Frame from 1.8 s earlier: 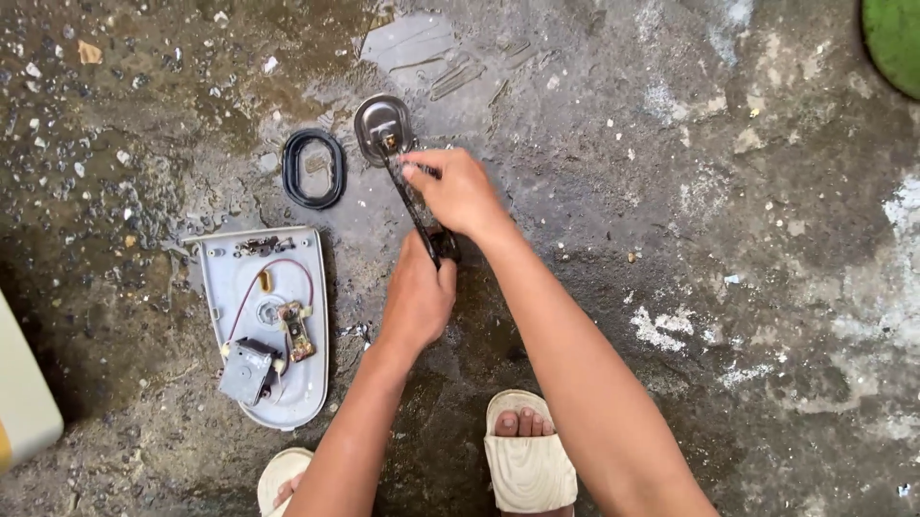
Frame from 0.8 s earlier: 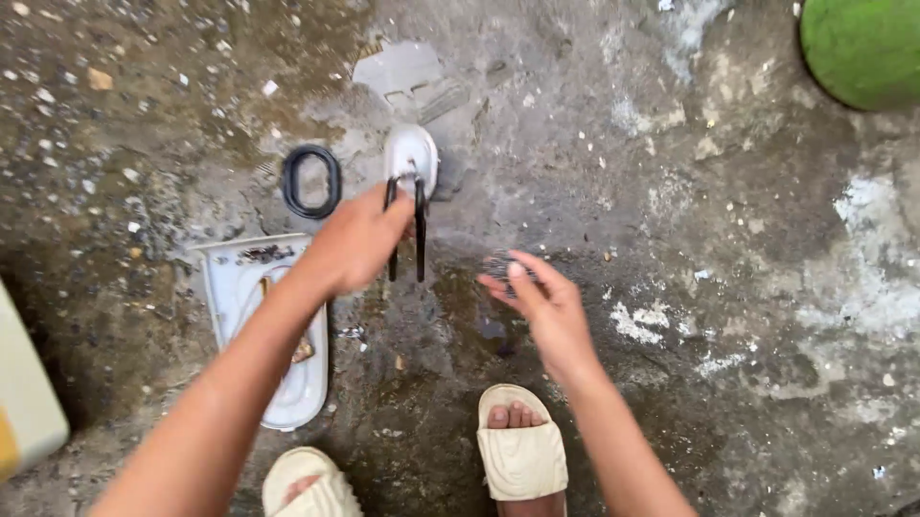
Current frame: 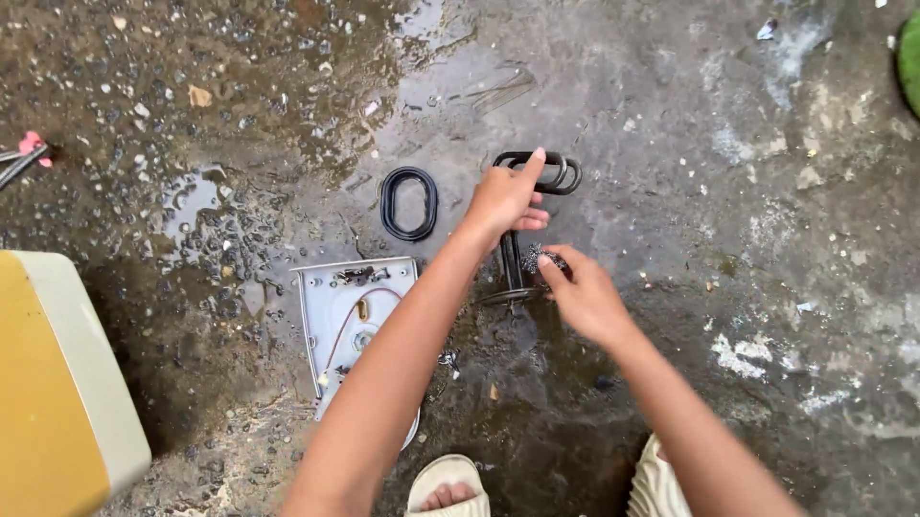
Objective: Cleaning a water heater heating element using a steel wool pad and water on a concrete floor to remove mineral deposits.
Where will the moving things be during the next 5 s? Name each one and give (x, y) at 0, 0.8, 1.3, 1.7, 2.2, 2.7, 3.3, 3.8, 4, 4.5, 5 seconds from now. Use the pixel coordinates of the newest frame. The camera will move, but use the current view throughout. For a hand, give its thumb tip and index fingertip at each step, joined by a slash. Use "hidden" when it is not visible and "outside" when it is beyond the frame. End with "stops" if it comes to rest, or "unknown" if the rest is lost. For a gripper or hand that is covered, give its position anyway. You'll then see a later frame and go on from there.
metal heating element with oval flange: (512, 237) (508, 254) (530, 262) (530, 265) (562, 235) (537, 236) (628, 195) stops
steel wool pad: (542, 263) (592, 232) (545, 204) (541, 221) (512, 205) (510, 189) (568, 236) (532, 284) (525, 288) (542, 280) (645, 272)
black oval rubber gasket: (408, 204) (408, 204) (408, 204) (408, 204) (408, 204) (408, 204) (408, 186) (434, 177) (457, 169) hidden hidden
left hand: (542, 154)/(529, 181) (498, 258)/(494, 236) (497, 252)/(489, 258) (495, 252)/(485, 264) (494, 254)/(491, 271) (492, 254)/(494, 271) (412, 216)/(398, 208) (426, 193)/(419, 192) (482, 212)/(463, 193) unknown
right hand: (549, 261)/(541, 253) (583, 230)/(591, 215) (549, 196)/(545, 188) (523, 217)/(526, 194) (500, 197)/(504, 197) (497, 190)/(508, 196) (551, 229)/(563, 220) (532, 272)/(528, 266) (525, 273)/(521, 268) (535, 282)/(541, 265) (637, 259)/(661, 249)

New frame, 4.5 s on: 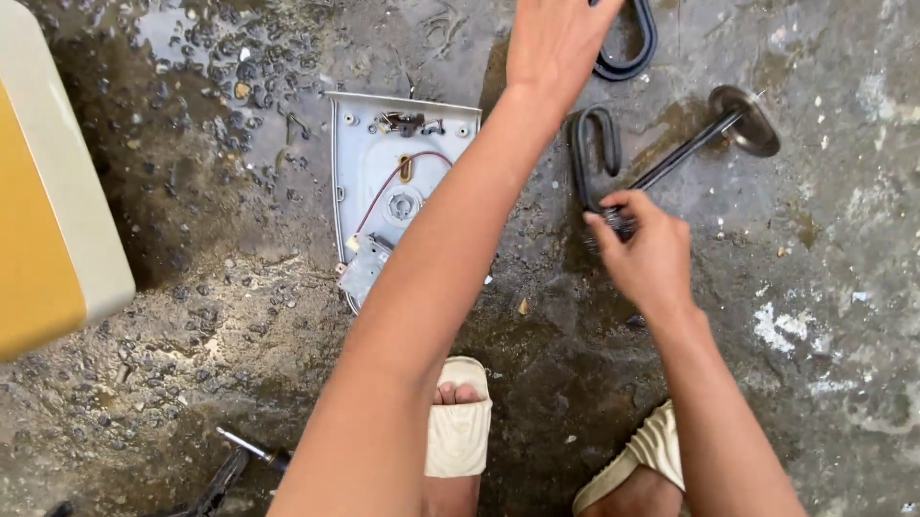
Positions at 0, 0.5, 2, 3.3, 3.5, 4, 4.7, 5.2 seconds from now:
steel wool pad: (611, 223) (735, 239) (567, 142) (606, 125) (584, 135) (586, 113) (604, 111) (617, 151)
black oval rubber gasket: hidden hidden (565, 161) (582, 146) (580, 146) (578, 149) (579, 145) (573, 121)
right hand: (601, 223)/(614, 205) (729, 223)/(765, 217) (574, 130)/(577, 111) (606, 117)/(619, 107) (576, 139)/(578, 108) (574, 119)/(576, 100) (614, 101)/(621, 100) (605, 163)/(627, 138)

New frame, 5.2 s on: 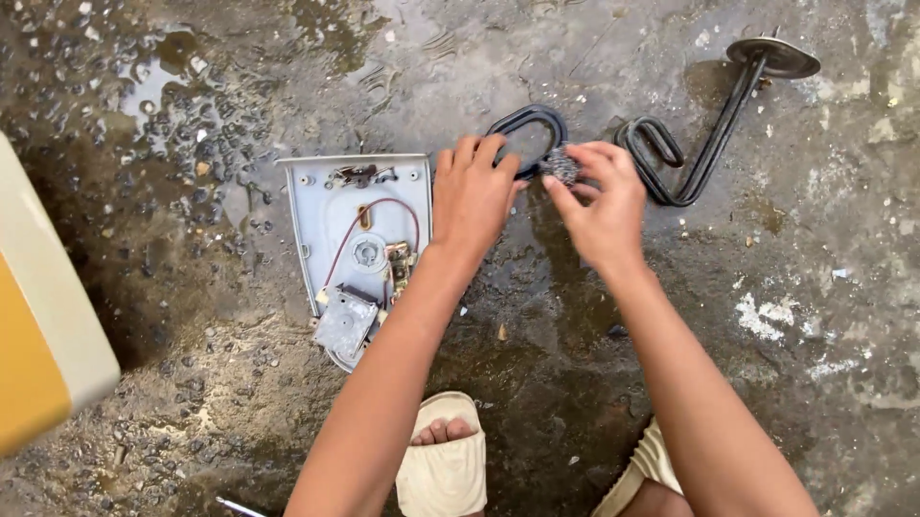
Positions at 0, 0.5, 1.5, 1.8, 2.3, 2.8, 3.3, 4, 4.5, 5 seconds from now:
steel wool pad: (561, 165) (557, 157) (524, 190) (556, 177) (558, 172) (593, 171) (581, 202) (539, 197) (562, 167) (595, 187)
black oval rubber gasket: (525, 142) (525, 141) (524, 146) (524, 144) (524, 147) (522, 154) (527, 144) (523, 143) (521, 148) (513, 160)
left hand: (521, 174)/(513, 158) (512, 163)/(512, 158) (510, 168)/(512, 161) (509, 169)/(512, 162) (511, 169)/(514, 161) (510, 182)/(506, 169) (496, 177)/(521, 158) (484, 199)/(513, 157) (485, 201)/(514, 158) (487, 205)/(510, 177)
right hand: (551, 178)/(568, 152) (539, 161)/(539, 152) (535, 178)/(537, 168) (539, 180)/(540, 170) (546, 175)/(548, 168) (590, 184)/(595, 171) (571, 202)/(574, 186) (535, 192)/(533, 184) (544, 179)/(546, 173) (579, 188)/(579, 178)

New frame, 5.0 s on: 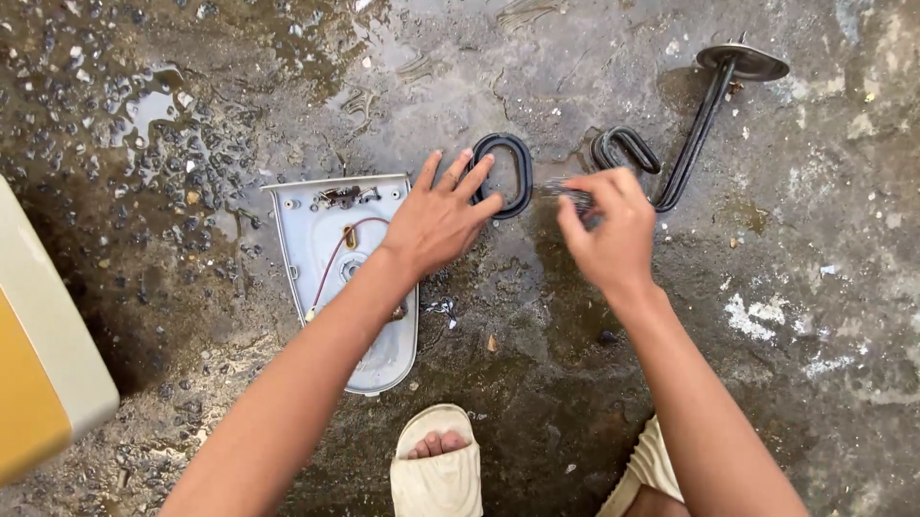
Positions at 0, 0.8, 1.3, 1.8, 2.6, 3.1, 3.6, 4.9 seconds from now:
steel wool pad: (578, 198) (551, 200) (541, 177) (524, 181) (504, 205) (507, 204) (605, 198) (521, 214)
black oval rubber gasket: (499, 175) (499, 165) (501, 162) (505, 156) (506, 157) (505, 161) (510, 167) (492, 172)
left hand: (475, 220)/(497, 191) (473, 201)/(482, 184) (473, 189)/(494, 139) (456, 190)/(501, 137) (464, 185)/(502, 139) (464, 185)/(503, 139) (507, 193)/(508, 173) (484, 225)/(502, 169)
right hand: (562, 200)/(562, 190) (545, 202)/(541, 188) (536, 178)/(530, 166) (516, 180)/(513, 173) (519, 195)/(515, 193) (515, 199)/(508, 194) (595, 198)/(590, 185) (517, 199)/(517, 198)

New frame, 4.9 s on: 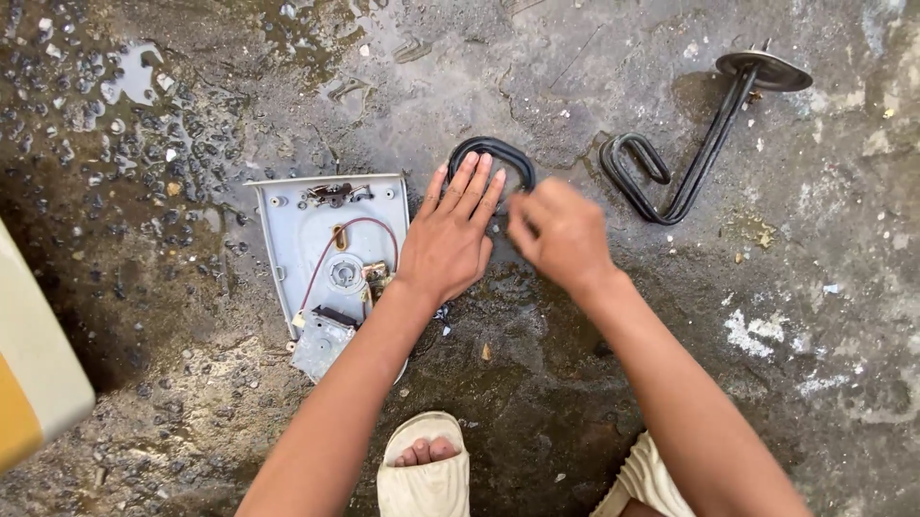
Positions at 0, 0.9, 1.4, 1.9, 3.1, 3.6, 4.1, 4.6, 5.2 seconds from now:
steel wool pad: (520, 218) (580, 228) (543, 212) (520, 211) hidden (620, 227) (566, 221) (538, 196) (529, 213)
black oval rubber gasket: (492, 172) (502, 170) (503, 176) (504, 172) (496, 177) (526, 196) (539, 206) (512, 195) (514, 195)
left hand: (481, 227)/(501, 170) (482, 209)/(496, 197) (486, 207)/(504, 149) (488, 213)/(501, 150) (479, 207)/(506, 156) (509, 227)/(521, 184) (521, 246)/(537, 159) (505, 234)/(494, 159) (502, 239)/(485, 166)
right hand: (516, 203)/(517, 201) (573, 231)/(577, 210) (530, 203)/(530, 186) (522, 199)/(520, 199) (606, 241)/(616, 240) (605, 227)/(608, 213) (555, 232)/(563, 198) (540, 208)/(535, 195) (533, 216)/(530, 201)

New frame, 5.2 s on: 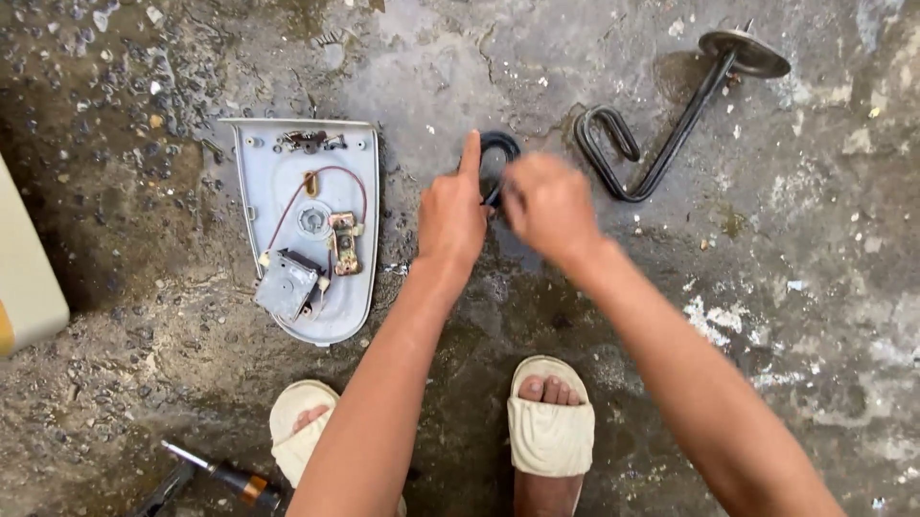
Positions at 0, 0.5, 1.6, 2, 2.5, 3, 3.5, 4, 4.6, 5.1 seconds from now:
steel wool pad: (507, 190) (527, 149) (504, 188) (513, 180) (490, 194) (523, 169) (526, 173) (518, 175) (520, 178) (525, 188)
left hand: (479, 213)/(467, 138) (478, 208)/(483, 133) (482, 184)/(474, 178) (481, 188)/(467, 178) (473, 193)/(463, 191) (473, 192)/(461, 198) (476, 190)/(463, 199) (474, 188)/(461, 197) (476, 190)/(455, 171) (479, 177)/(467, 163)
right hand: (511, 193)/(509, 178) (529, 176)/(530, 164) (507, 187)/(509, 175) (509, 183)/(509, 164) (498, 203)/(496, 185) (516, 190)/(518, 172) (524, 185)/(524, 170) (509, 190)/(511, 170) (524, 185)/(524, 168) (524, 198)/(532, 175)

